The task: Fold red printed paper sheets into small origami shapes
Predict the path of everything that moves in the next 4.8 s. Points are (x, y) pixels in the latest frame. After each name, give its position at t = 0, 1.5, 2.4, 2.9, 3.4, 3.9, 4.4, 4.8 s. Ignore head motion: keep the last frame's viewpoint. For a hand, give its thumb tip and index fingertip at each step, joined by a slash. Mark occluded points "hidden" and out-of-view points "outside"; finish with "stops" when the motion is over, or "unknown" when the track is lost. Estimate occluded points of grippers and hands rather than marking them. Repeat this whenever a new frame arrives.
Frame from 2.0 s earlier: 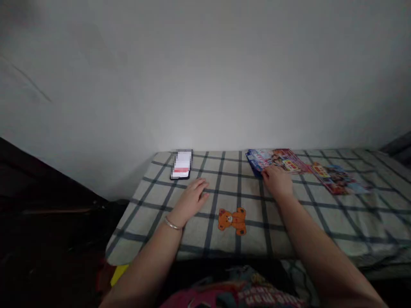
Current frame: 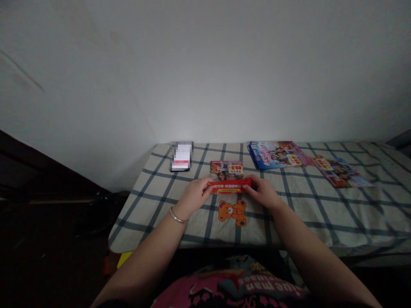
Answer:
left hand: (211, 187)/(213, 185) (215, 186)/(217, 182) (216, 183)/(217, 174) (217, 179)/(214, 168) (220, 181)/(212, 171) (220, 181)/(212, 170) (221, 180)/(212, 173) (216, 175)/(215, 171)
right hand: (243, 186)/(243, 183) (246, 178)/(246, 175) (241, 178)/(239, 171) (237, 179)/(240, 170) stops

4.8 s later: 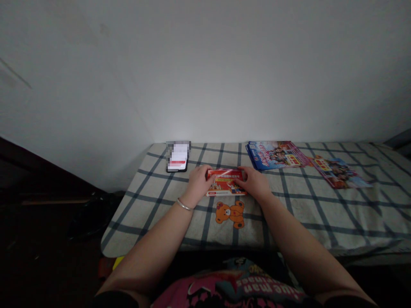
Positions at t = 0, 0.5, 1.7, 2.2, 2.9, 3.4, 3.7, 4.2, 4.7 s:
right hand: (234, 179)/(239, 168) (237, 177)/(239, 171) (241, 173)/(240, 173) stops

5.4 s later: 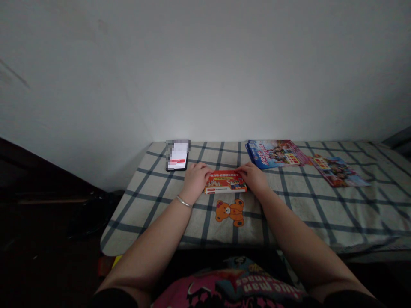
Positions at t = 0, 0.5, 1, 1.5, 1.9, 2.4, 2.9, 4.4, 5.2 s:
colorful flyer with a red printed side: (225, 181) (225, 181) (225, 181) (226, 181) (226, 181) (226, 181) (226, 182) (223, 180) (224, 168)
left hand: (209, 173)/(213, 173) (211, 176)/(212, 174) (218, 185)/(213, 173) (222, 190)/(216, 173) (226, 193)/(217, 173) (226, 193)/(217, 173) (224, 194)/(216, 172) (212, 195)/(216, 188) (221, 181)/(220, 179)
right hand: (239, 171)/(235, 171) (233, 175)/(235, 173) (231, 183)/(236, 173) (229, 188)/(236, 172) (229, 192)/(235, 173) (230, 194)/(235, 172) (230, 194)/(235, 170) (240, 188)/(236, 181) (227, 180)/(228, 182)

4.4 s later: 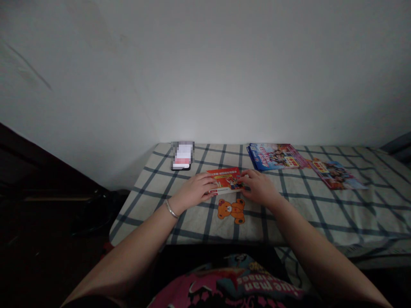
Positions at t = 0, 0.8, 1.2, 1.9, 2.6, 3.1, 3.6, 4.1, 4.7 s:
colorful flyer with a red printed side: (225, 181) (226, 169) (226, 170) (225, 170) (221, 169) (219, 169) (221, 170) (223, 170) (227, 168)
left hand: (214, 195)/(218, 188) (222, 182)/(222, 180) (222, 180)/(222, 180) (222, 180)/(222, 183) (216, 177)/(216, 179) (215, 177)/(215, 179) (222, 180)/(222, 181) (217, 178)/(218, 179) (210, 177)/(211, 177)
right hand: (241, 189)/(237, 182) (229, 181)/(230, 183) (230, 180)/(228, 180) (230, 181)/(228, 181) (239, 176)/(237, 175) (240, 173)/(239, 173) (230, 180)/(229, 181) (234, 179)/(232, 179) (239, 176)/(238, 177)

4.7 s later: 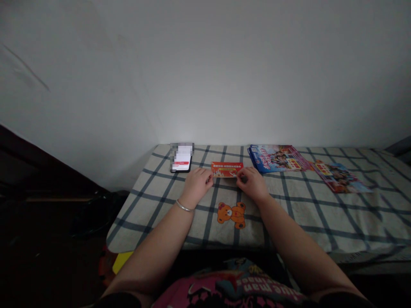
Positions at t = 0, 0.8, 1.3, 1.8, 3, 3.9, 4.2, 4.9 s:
colorful flyer with a red printed side: (227, 170) (228, 171) (227, 170) (226, 171) (233, 180) (231, 182) (229, 182) (227, 182)
left hand: (210, 179)/(211, 179) (218, 184)/(221, 184) (215, 182)/(217, 180) (214, 182)/(218, 179) (219, 189)/(225, 188) (226, 184)/(223, 174) (224, 181)/(221, 170) (221, 178)/(222, 175)

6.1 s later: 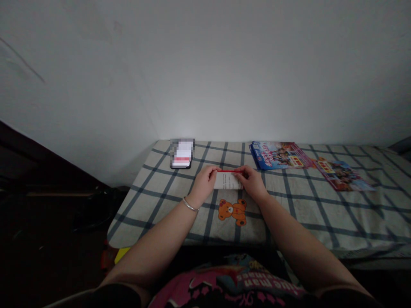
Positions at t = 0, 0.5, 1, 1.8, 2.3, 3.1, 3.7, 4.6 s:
left hand: (215, 171)/(220, 171) (219, 175)/(222, 173) (220, 175)/(223, 174) (222, 175)/(220, 170) (223, 175)/(221, 178) (220, 174)/(220, 171) (220, 175)/(222, 174) (215, 172)/(218, 171)

